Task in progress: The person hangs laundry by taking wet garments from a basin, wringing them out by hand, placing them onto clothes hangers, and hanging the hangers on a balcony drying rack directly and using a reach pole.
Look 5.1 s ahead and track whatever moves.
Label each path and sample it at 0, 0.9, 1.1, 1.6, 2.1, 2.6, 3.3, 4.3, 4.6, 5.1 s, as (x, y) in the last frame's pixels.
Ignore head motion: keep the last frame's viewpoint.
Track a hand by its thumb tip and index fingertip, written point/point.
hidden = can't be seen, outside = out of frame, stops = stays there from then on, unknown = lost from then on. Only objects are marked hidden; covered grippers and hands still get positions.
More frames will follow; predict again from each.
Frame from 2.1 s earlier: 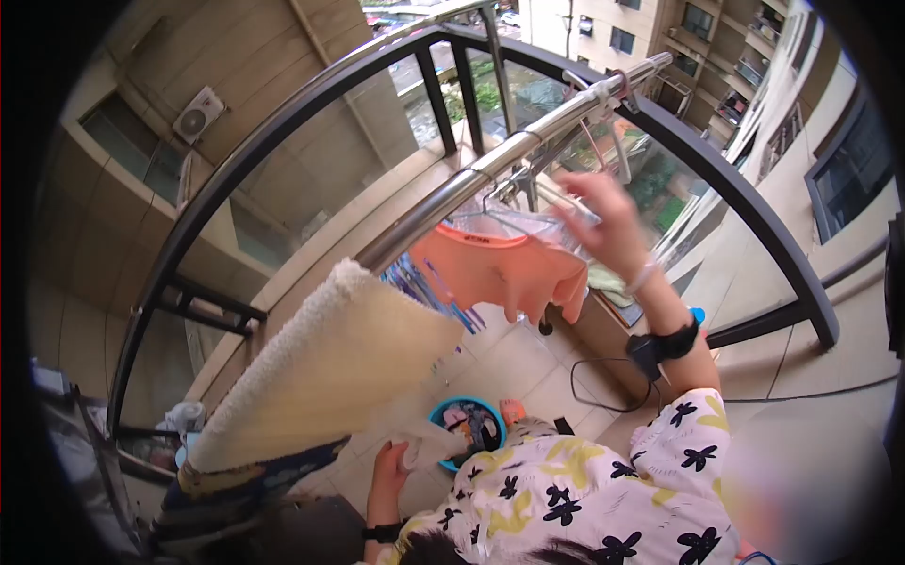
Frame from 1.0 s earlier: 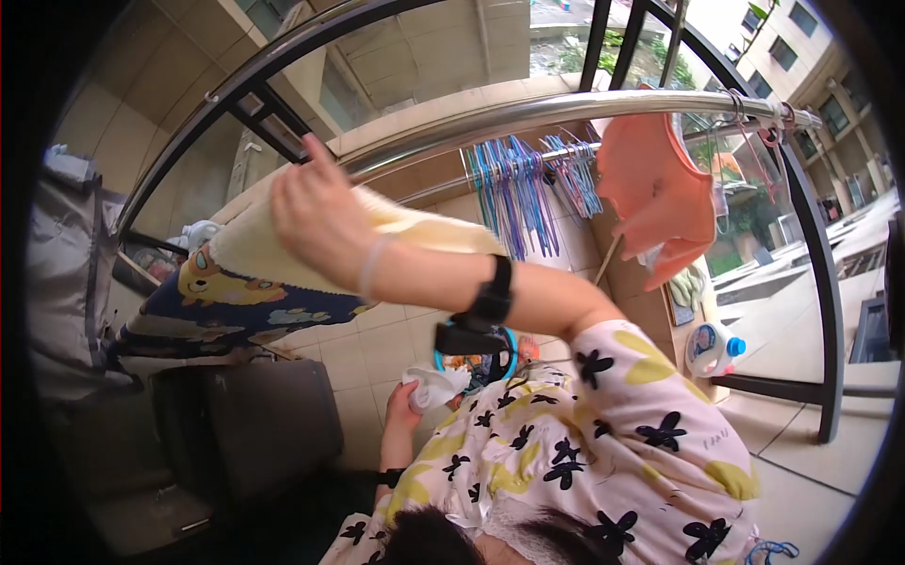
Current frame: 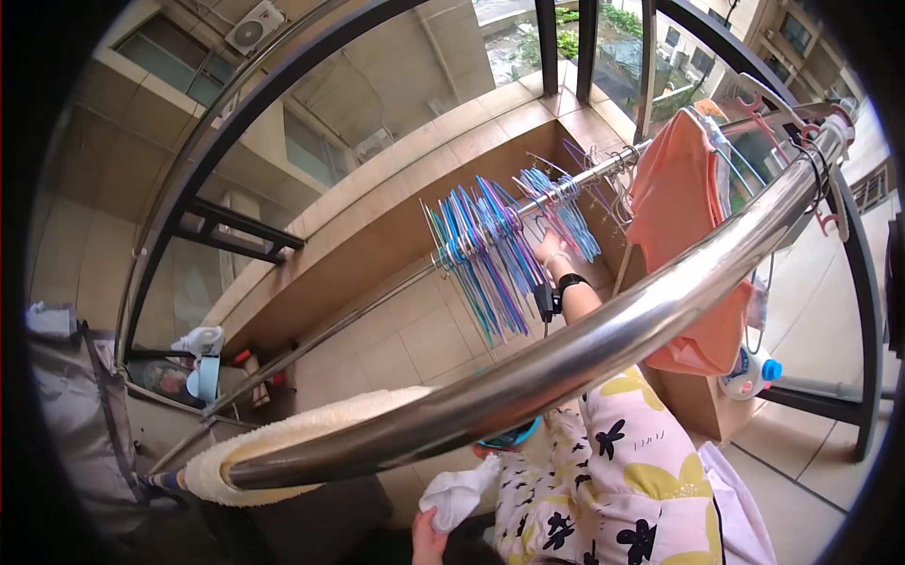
cream towel: (290, 438) (290, 438) (290, 438) (290, 438) (290, 438) (290, 438) (290, 438) (298, 434) (349, 434) (398, 364)
small white garment: (458, 493) (465, 486) (463, 486) (468, 447) (493, 402) (488, 414) (632, 341) (647, 291) stops
gray wire hanger: hidden hidden hidden (611, 341) (555, 526) (555, 560) (684, 414) outside outside hidden
left hand: (436, 509)/(435, 497) (452, 500)/(452, 492) (452, 499)/(453, 492) (454, 461)/(461, 449) (458, 431)/(477, 418) (421, 440)/(425, 439) (422, 449)/(431, 440) (286, 509)/(302, 504) (255, 539)/(284, 508) outside/(462, 564)
right hand: (540, 246)/(546, 233) (576, 226)/(576, 226) (589, 217)/(588, 216) (604, 365)/(615, 349) (584, 405)/(557, 380) (523, 462)/(496, 452) (736, 312)/(710, 309) (291, 537)/(256, 521) outside outside/(486, 553)

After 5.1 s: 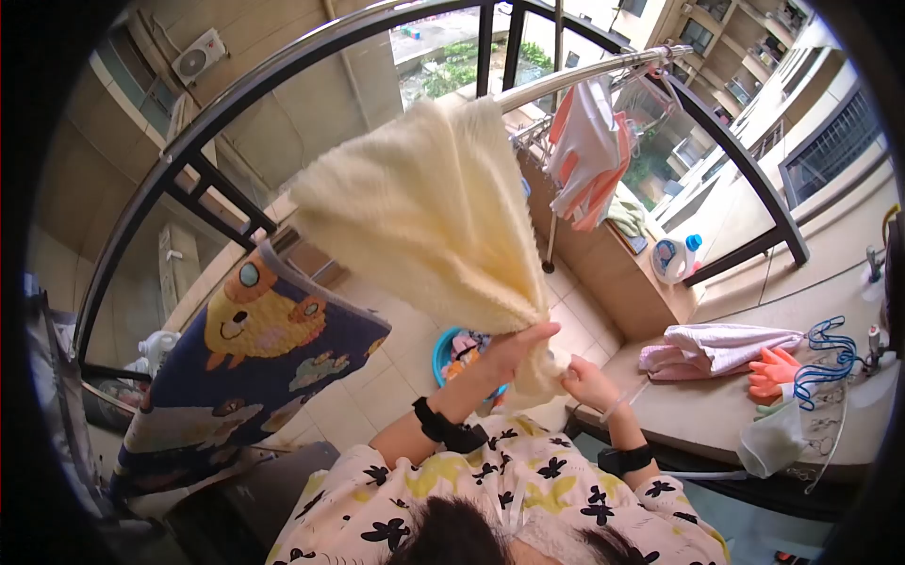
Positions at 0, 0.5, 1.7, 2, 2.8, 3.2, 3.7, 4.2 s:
cream towel: (438, 212) (527, 373) (450, 372) (444, 320) (426, 248) (447, 284) (434, 281) (417, 228)
left hand: (550, 325)/(552, 323) (516, 376)/(521, 350) (452, 297)/(446, 282) (394, 224)/(391, 243) (418, 256)/(385, 226) (452, 257)/(467, 245) (427, 207)/(415, 210) (395, 179)/(399, 181)
right hand: (564, 380)/(553, 366) (529, 330)/(524, 300) (452, 341)/(421, 361) (381, 294)/(376, 284) (381, 227)/(390, 212) (466, 236)/(436, 237) (410, 270)/(409, 259) (411, 227)/(416, 221)

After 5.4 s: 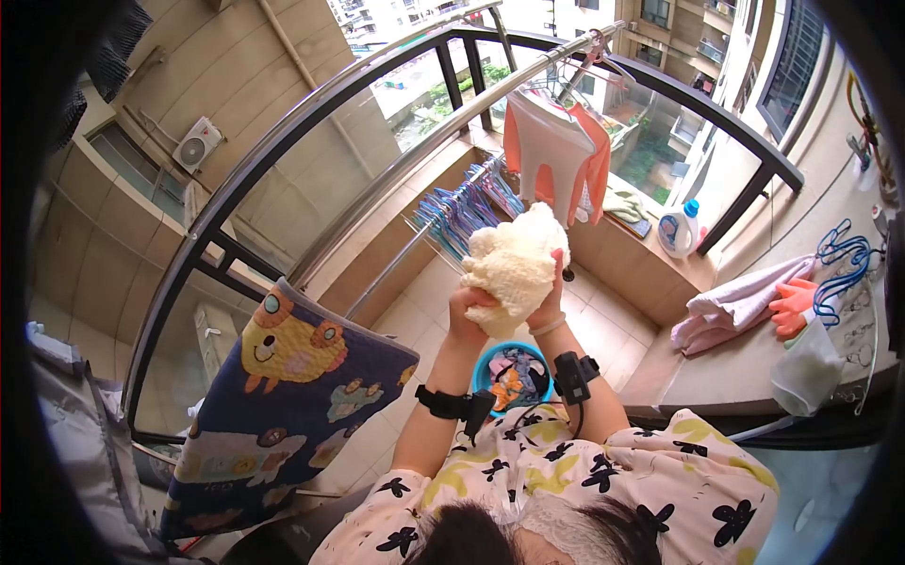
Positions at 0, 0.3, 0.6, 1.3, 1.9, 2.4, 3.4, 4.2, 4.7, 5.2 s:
cream towel: (513, 268) (508, 286) (516, 289) (609, 264) (613, 318) (605, 270) (596, 205) (589, 297) (588, 258) (603, 287)
left hand: (482, 297)/(500, 262) (474, 313)/(496, 288) (509, 348)/(490, 285) (523, 225)/(556, 225) (641, 235)/(639, 246) (634, 208)/(627, 211) (534, 213)/(561, 201) (618, 242)/(609, 243) (620, 205)/(609, 212) (613, 222)/(626, 243)
right hand: (568, 250)/(515, 235) (538, 256)/(506, 244) (543, 239)/(499, 236) (593, 237)/(564, 211) (615, 268)/(618, 262) (614, 248)/(616, 243) (581, 220)/(597, 198) (584, 281)/(585, 274) (582, 248)/(580, 241) (614, 264)/(609, 242)

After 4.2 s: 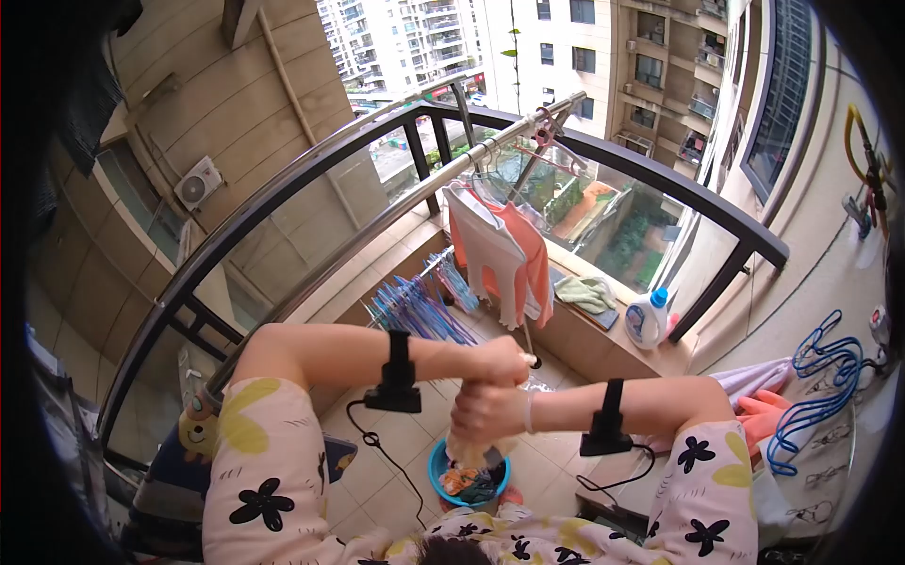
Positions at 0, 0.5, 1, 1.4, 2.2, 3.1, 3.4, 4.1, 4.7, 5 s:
cream towel: (474, 441) (506, 382) (471, 443) (468, 436) (486, 394) (485, 455) (460, 477) (485, 460) (528, 393) (533, 384)
left hand: (520, 380)/(513, 379) (547, 323)/(536, 330) (505, 365)/(522, 386) (433, 408)/(470, 414) (479, 335)/(481, 321) (437, 372)/(464, 388) (377, 383)/(427, 367) (480, 369)/(473, 371) (532, 315)/(522, 313) (538, 333)/(518, 304)
right hand: (468, 425)/(468, 420) (501, 370)/(500, 362) (491, 418)/(485, 396) (472, 394)/(437, 399) (456, 380)/(464, 377) (481, 437)/(472, 428) (464, 447)/(436, 459) (451, 433)/(441, 421) (519, 349)/(530, 337) (536, 342)/(547, 333)

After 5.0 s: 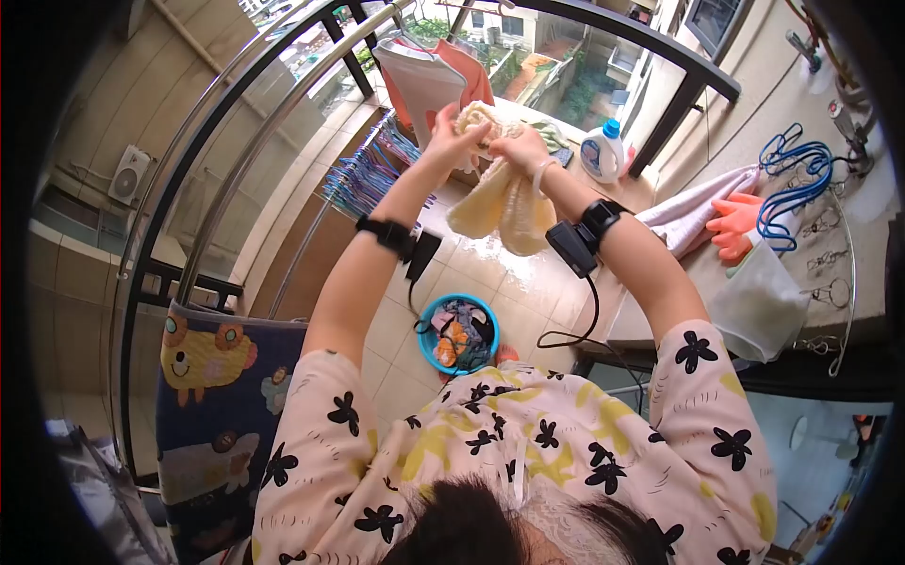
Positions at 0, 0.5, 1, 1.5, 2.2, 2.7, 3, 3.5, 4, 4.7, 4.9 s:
cream towel: (498, 191) (443, 246) (314, 321) (291, 418) (300, 412) (345, 349) (347, 346) (349, 350) (339, 361) (298, 412) (297, 438)
purple hanger: hidden hidden hidden hidden hidden hidden (398, 176) (399, 161) (422, 191) (464, 222) (472, 237)
left hand: (490, 127)/(465, 114) (411, 252)/(410, 241) (292, 312)/(292, 298) (236, 445)/(220, 423) (273, 406)/(282, 373) (296, 348)/(312, 329) (299, 338)/(315, 320) (307, 342)/(323, 323) (307, 357)/(323, 334) (278, 406)/(294, 369) (272, 433)/(286, 392)
right hand: (491, 150)/(501, 143) (459, 202)/(456, 221) (332, 367)/(321, 333) (276, 397)/(275, 398) (302, 283)/(301, 287) (418, 187)/(417, 178) (403, 186)/(408, 192) (410, 172)/(415, 178) (454, 216)/(459, 224) (514, 288)/(526, 294) (521, 248)/(512, 240)

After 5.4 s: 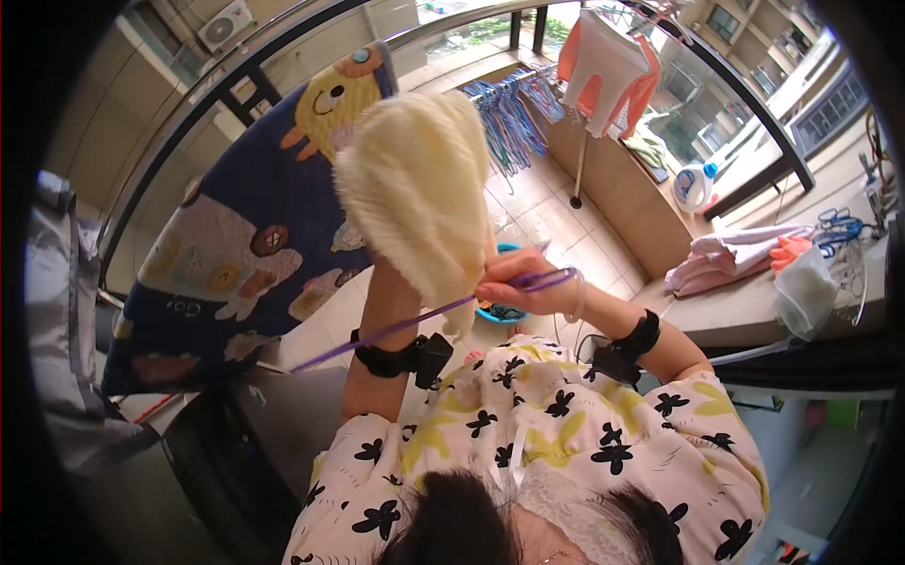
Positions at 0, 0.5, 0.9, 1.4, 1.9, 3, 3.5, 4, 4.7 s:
cream towel: (417, 198) (506, 268) (553, 227) (521, 204) (634, 249) (630, 208) (668, 220) (652, 142) hidden
purple hanger: (445, 308) (463, 156) (536, 89) (590, 117) (634, 106) (642, 71) (708, 111) outside hidden
gray reach pole: (749, 353) (749, 353) (749, 353) (749, 353) (749, 353) (749, 353) (731, 360) (712, 154) hidden
left hand: (404, 207)/(432, 173) (461, 275)/(457, 270) (498, 239)/(475, 225) (422, 106)/(416, 108) (525, 200)/(518, 237) (519, 120)/(501, 155) (609, 121)/(587, 152) outside/(527, 58) (363, 227)/(211, 184)
right hand: (483, 298)/(486, 299) (483, 157)/(474, 170) (601, 88)/(574, 101) (642, 120)/(627, 136) (660, 94)/(654, 81) (658, 281)/(651, 276) (688, 356)/(685, 361) (634, 238)/(628, 250) unknown

